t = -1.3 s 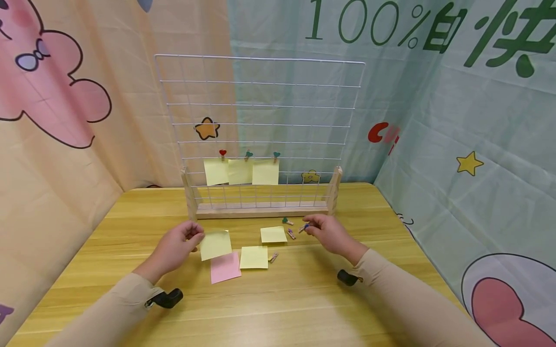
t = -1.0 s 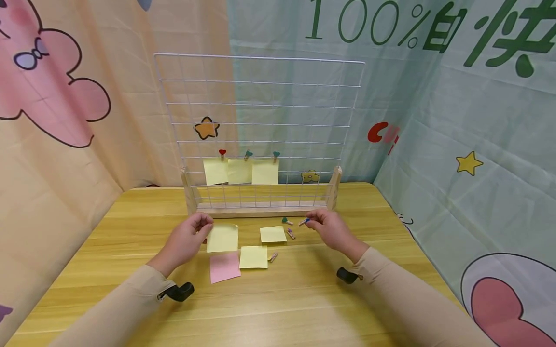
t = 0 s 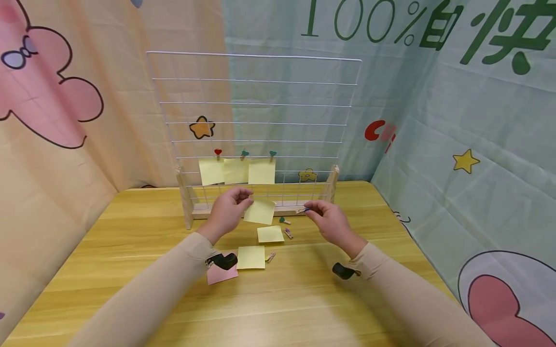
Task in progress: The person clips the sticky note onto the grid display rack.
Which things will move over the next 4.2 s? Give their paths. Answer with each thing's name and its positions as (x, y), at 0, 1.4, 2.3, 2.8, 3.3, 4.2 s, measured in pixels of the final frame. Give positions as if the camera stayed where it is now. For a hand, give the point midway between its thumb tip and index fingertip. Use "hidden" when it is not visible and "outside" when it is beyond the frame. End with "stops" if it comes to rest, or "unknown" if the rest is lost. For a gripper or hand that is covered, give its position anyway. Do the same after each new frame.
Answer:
yellow sticky note: (260, 211) (285, 181) (289, 173) stops
wooden clip with blue heart: (302, 210) (305, 180) (300, 162) (298, 157) (295, 156) (294, 156)
left hand: (251, 198) (274, 173) (278, 166) stops
right hand: (303, 210) (307, 181) (300, 161) (298, 157) (296, 156) (293, 155)

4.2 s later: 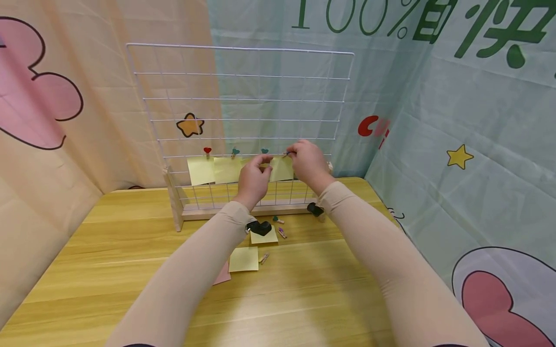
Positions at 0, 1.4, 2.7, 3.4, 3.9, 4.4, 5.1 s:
left hand: (271, 162) (270, 162) (270, 163) (269, 164) (269, 171) (255, 186) (246, 201)
right hand: (286, 153) (283, 149) (282, 149) (280, 151) (282, 151) (286, 166) (286, 183)

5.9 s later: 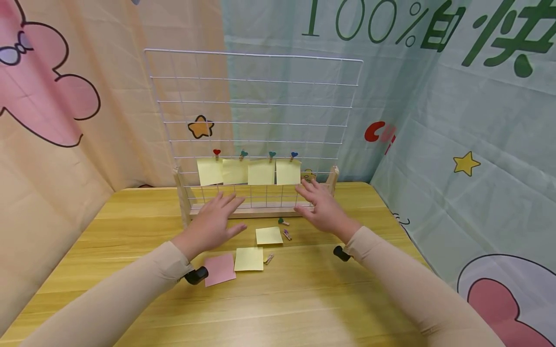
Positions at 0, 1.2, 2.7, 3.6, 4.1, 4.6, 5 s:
left hand: (243, 213) (222, 238) (213, 265) (211, 271) (211, 273) (211, 273) (210, 268)
right hand: (293, 198) (289, 222) (283, 233) (283, 233) (282, 235) (284, 239) (289, 242)

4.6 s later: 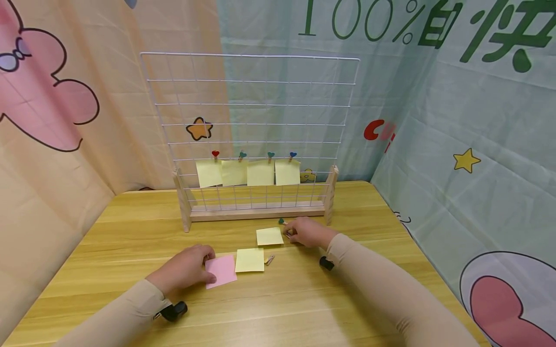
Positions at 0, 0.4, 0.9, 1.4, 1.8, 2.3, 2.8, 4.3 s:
pink sticky note: (221, 271) (220, 271) (221, 271) (214, 272) (217, 262) (233, 247) (244, 235) (284, 198)
wooden clip with purple heart: (288, 234) hidden hidden hidden (301, 235) (303, 232) (304, 225) (314, 199)
left hand: (212, 274) (210, 270) (207, 265) (207, 260) (209, 251) (219, 242) (228, 231) (274, 193)
right hand: (284, 239) (289, 243) (292, 244) (292, 243) (297, 238) (300, 232) (304, 225) (315, 199)

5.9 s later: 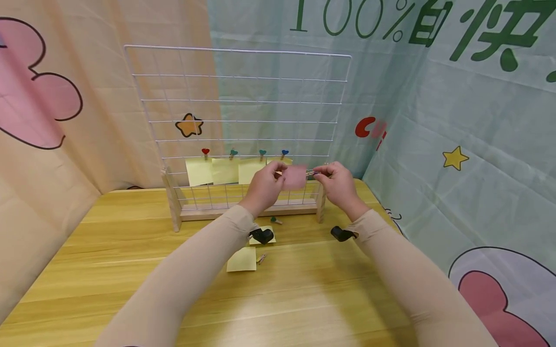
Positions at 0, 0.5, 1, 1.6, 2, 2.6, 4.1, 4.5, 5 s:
pink sticky note: (294, 177) (297, 173) (299, 170) stops
wooden clip with purple heart: (311, 173) (310, 163) (310, 159) (307, 155) stops
left hand: (285, 173) (289, 168) (290, 166) stops
right hand: (312, 173) (313, 163) (312, 158) (309, 154) (309, 153) (308, 154) (306, 152) stops

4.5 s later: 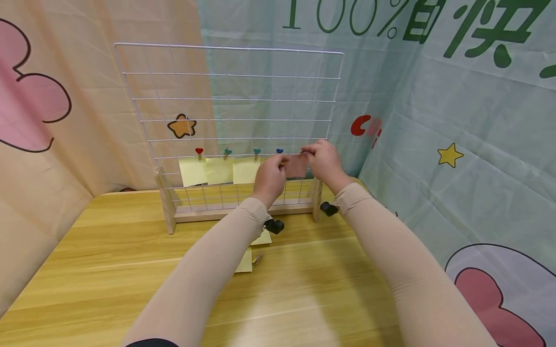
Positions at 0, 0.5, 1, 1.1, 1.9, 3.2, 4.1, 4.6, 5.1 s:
left hand: (287, 162) (286, 162) (286, 162) (286, 162) (283, 165) (260, 193) (248, 204) (241, 212) (233, 222)
right hand: (301, 150) (300, 149) (300, 148) (299, 148) (298, 150) (298, 165) (293, 184) (286, 196) (279, 206)

